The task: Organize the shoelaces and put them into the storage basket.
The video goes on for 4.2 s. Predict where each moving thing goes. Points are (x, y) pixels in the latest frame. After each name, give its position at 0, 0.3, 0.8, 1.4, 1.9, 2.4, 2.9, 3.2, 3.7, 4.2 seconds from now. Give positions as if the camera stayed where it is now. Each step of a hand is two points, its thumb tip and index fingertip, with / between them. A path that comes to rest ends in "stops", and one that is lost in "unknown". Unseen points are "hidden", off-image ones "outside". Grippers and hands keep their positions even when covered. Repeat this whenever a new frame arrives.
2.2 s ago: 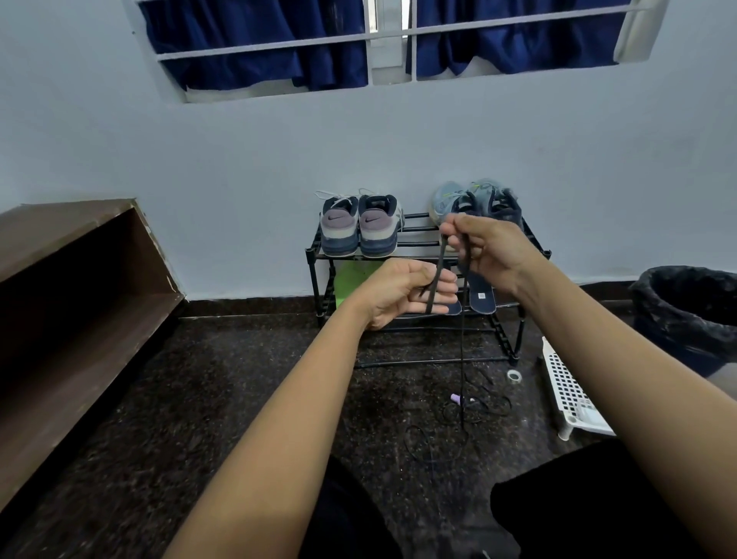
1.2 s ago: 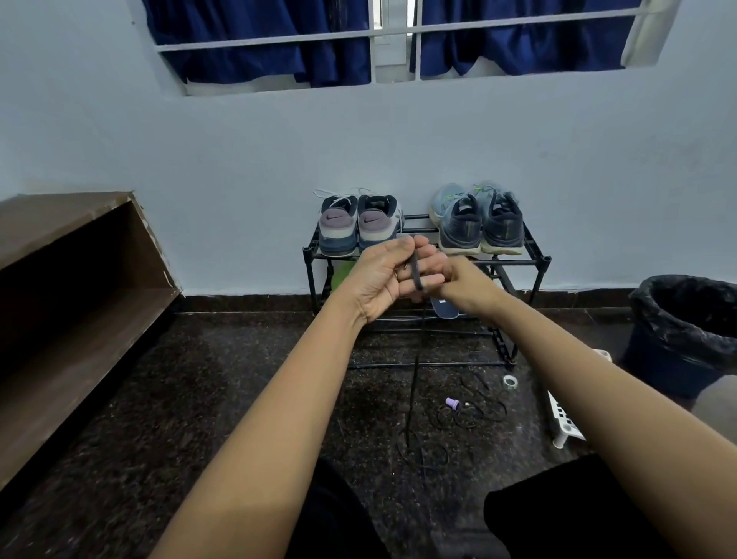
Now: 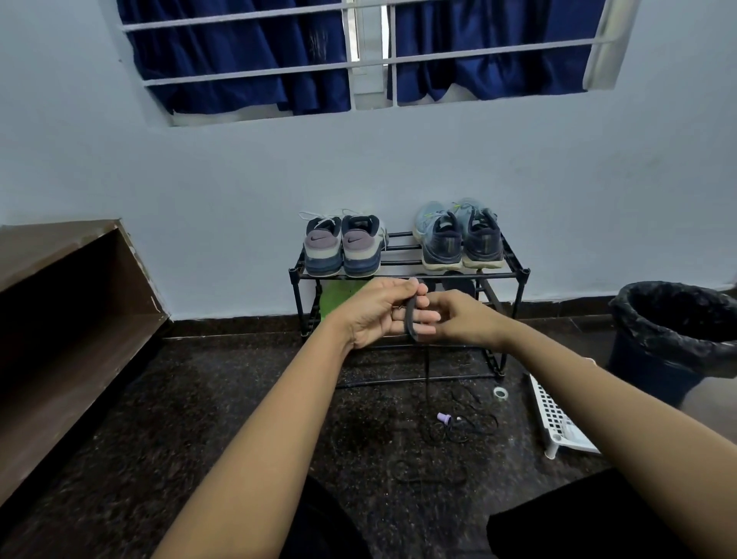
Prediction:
black shoelace: (410, 318) (410, 297) (422, 303) (407, 314) (399, 298) (416, 310) (409, 330) (413, 312) (407, 282) (418, 333)
left hand: (420, 285)/(428, 293) (403, 257)/(416, 265) (423, 293)/(435, 310) (418, 283)/(428, 291) (397, 264)/(411, 272) (416, 294)/(431, 310) (425, 302)/(431, 313) (422, 282)/(433, 289) (403, 275)/(416, 284) (433, 311)/(438, 331)
right hand: (423, 337)/(418, 327) (413, 324)/(397, 328) (443, 266)/(437, 251) (414, 323)/(408, 297) (403, 331)/(394, 335) (448, 261)/(441, 257) (427, 327)/(417, 308) (423, 304)/(411, 305) (419, 305)/(408, 307) (445, 278)/(446, 264)

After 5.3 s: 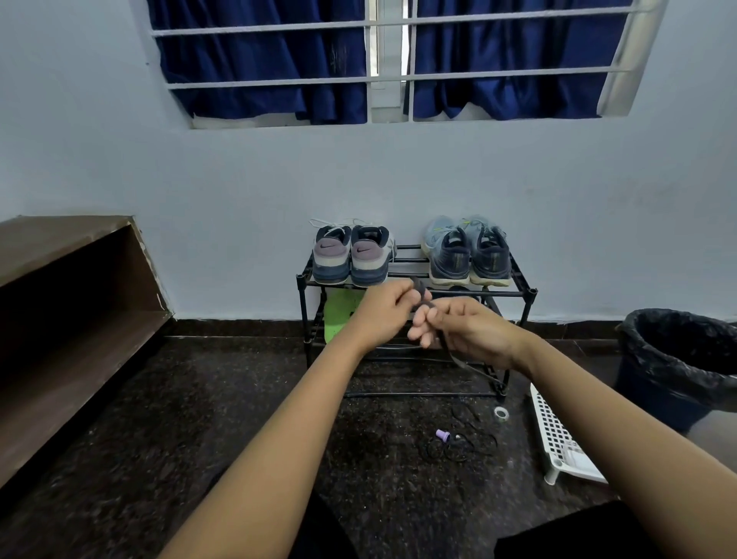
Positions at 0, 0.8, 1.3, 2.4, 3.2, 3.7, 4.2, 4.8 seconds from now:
black shoelace: (419, 297) (426, 302) (426, 308) (433, 322) (484, 338) (551, 381) (555, 398) (545, 404)
left hand: (414, 292)/(423, 306) (423, 273)/(441, 283) (426, 302)/(429, 323) (430, 294)/(432, 308) (480, 311)/(479, 327) (500, 361)/(513, 387) (500, 399)/(513, 420) (472, 401)/(483, 415)
right hand: (422, 314)/(413, 325) (426, 331)/(417, 328) (429, 296)/(425, 312) (439, 314)/(444, 325) (486, 333)/(488, 331) (562, 376)/(559, 382) (565, 395)/(562, 396) (557, 397)/(560, 396)

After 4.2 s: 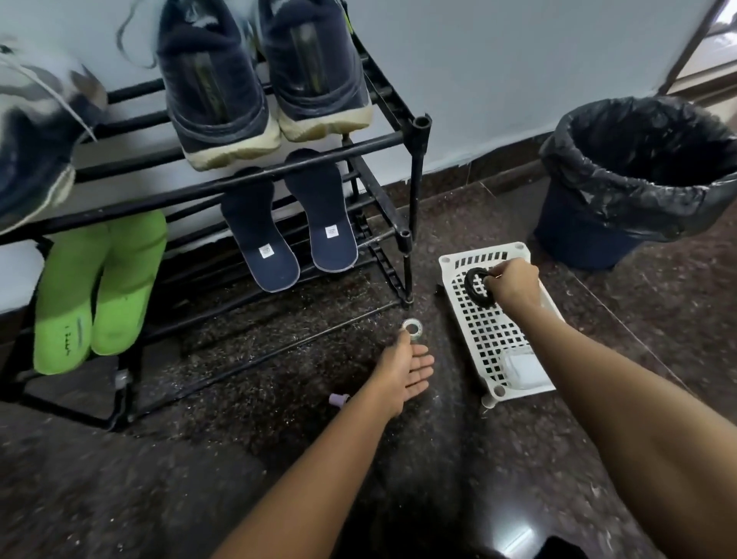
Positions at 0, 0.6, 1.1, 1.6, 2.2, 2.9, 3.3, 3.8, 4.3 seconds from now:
black shoelace: (479, 287) (465, 295) stops
black shoelace: (380, 388) (380, 388) (369, 391) (339, 372) (9, 352) hidden hidden hidden hidden
left hand: (406, 331)/(431, 351) (367, 340)/(389, 352) (343, 360)/(353, 359) (336, 343)/(353, 342) (146, 331)/(176, 402) unknown
right hand: (492, 281)/(488, 283) (481, 283)/(483, 278) (391, 369)/(398, 361) (342, 337)/(333, 338) (83, 232)/outside unknown

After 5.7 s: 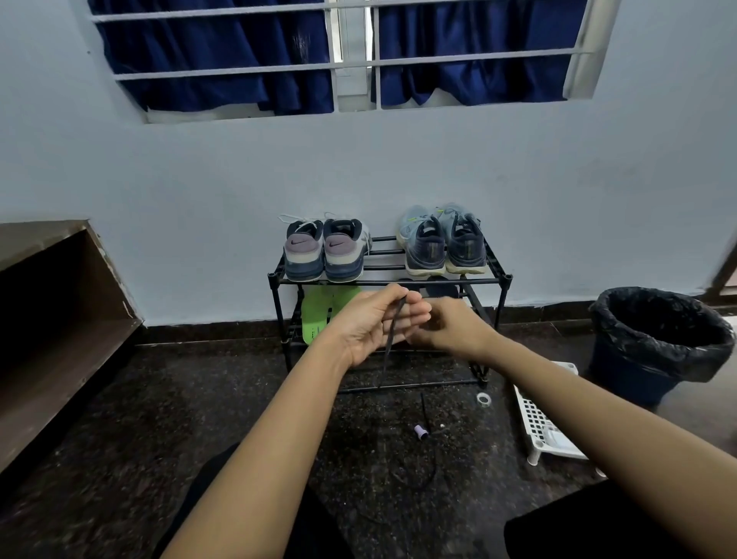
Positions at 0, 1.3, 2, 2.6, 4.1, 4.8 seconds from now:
black shoelace: (394, 323) (393, 311) (417, 335) (387, 322) (389, 331) (375, 300)
left hand: (411, 294)/(421, 301) (389, 287)/(400, 294) (411, 336)/(426, 349) (393, 291)/(402, 300) (396, 320)/(403, 336) (365, 264)/(382, 273)
right hand: (412, 335)/(412, 332) (391, 304)/(383, 312) (449, 264)/(454, 264) (405, 350)/(387, 326) (449, 267)/(443, 268) (371, 355)/(360, 368)

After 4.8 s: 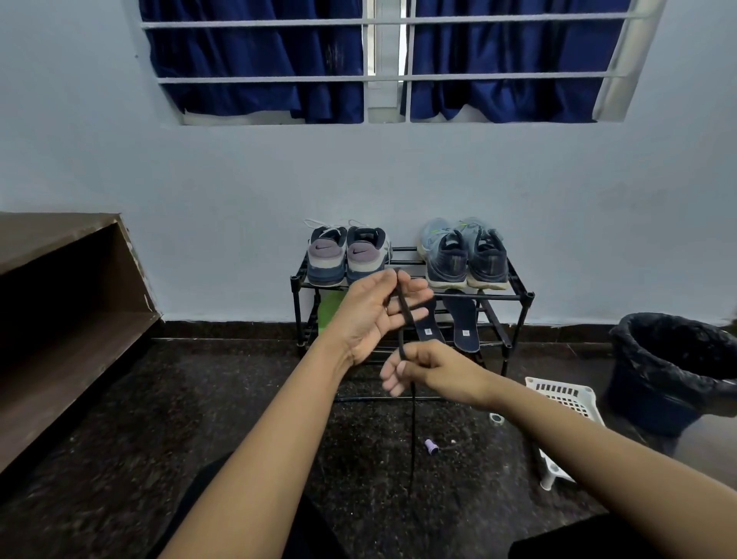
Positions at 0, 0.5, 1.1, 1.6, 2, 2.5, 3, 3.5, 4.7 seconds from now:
black shoelace: (404, 309) (418, 330) (420, 331) (416, 311) (416, 344) (417, 341) (411, 312) (425, 350) (437, 350)
left hand: (397, 273)/(413, 283) (424, 317)/(435, 341) (428, 293)/(438, 310) (413, 277)/(430, 290) (428, 316)/(439, 348) (431, 310)/(443, 329) (410, 283)/(428, 297) (440, 317)/(450, 345) (455, 315)/(458, 342)
right hand: (397, 364)/(385, 376) (464, 271)/(449, 265) (433, 362)/(432, 347) (402, 356)/(386, 362) (456, 280)/(439, 272) (435, 361)/(436, 331) (405, 356)/(393, 364) (456, 296)/(439, 291) (449, 313)/(459, 342)

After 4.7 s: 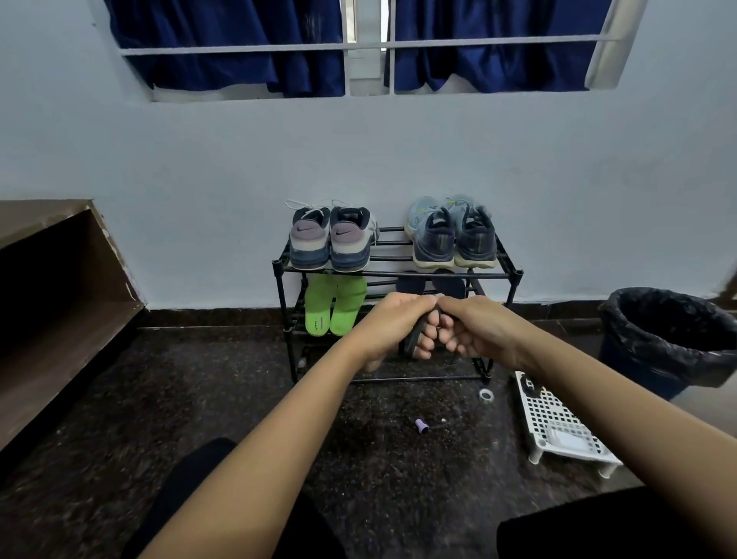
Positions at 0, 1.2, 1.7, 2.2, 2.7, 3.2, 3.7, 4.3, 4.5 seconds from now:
black shoelace: (416, 332) (463, 338) (507, 380) (566, 383) stops
small roll of clear tape: (486, 395) (486, 395) (486, 395) (486, 395) (486, 395) (486, 395) (495, 392) (524, 398) (535, 400)
left hand: (436, 295)/(440, 323) (457, 317)/(456, 330) (482, 365)/(503, 380) (514, 379)/(526, 390) (488, 381)/(499, 384) (463, 379)/(466, 381) (468, 391)/(473, 391) (455, 387)/(461, 386) (427, 377)/(432, 376)
right hand: (431, 293)/(441, 323) (465, 333)/(457, 326) (517, 377)/(517, 388) (578, 381)/(574, 386) (571, 387)/(577, 391) (496, 386)/(493, 369) (498, 396)/(493, 390) (527, 406)/(544, 394) (473, 400)/(469, 391)

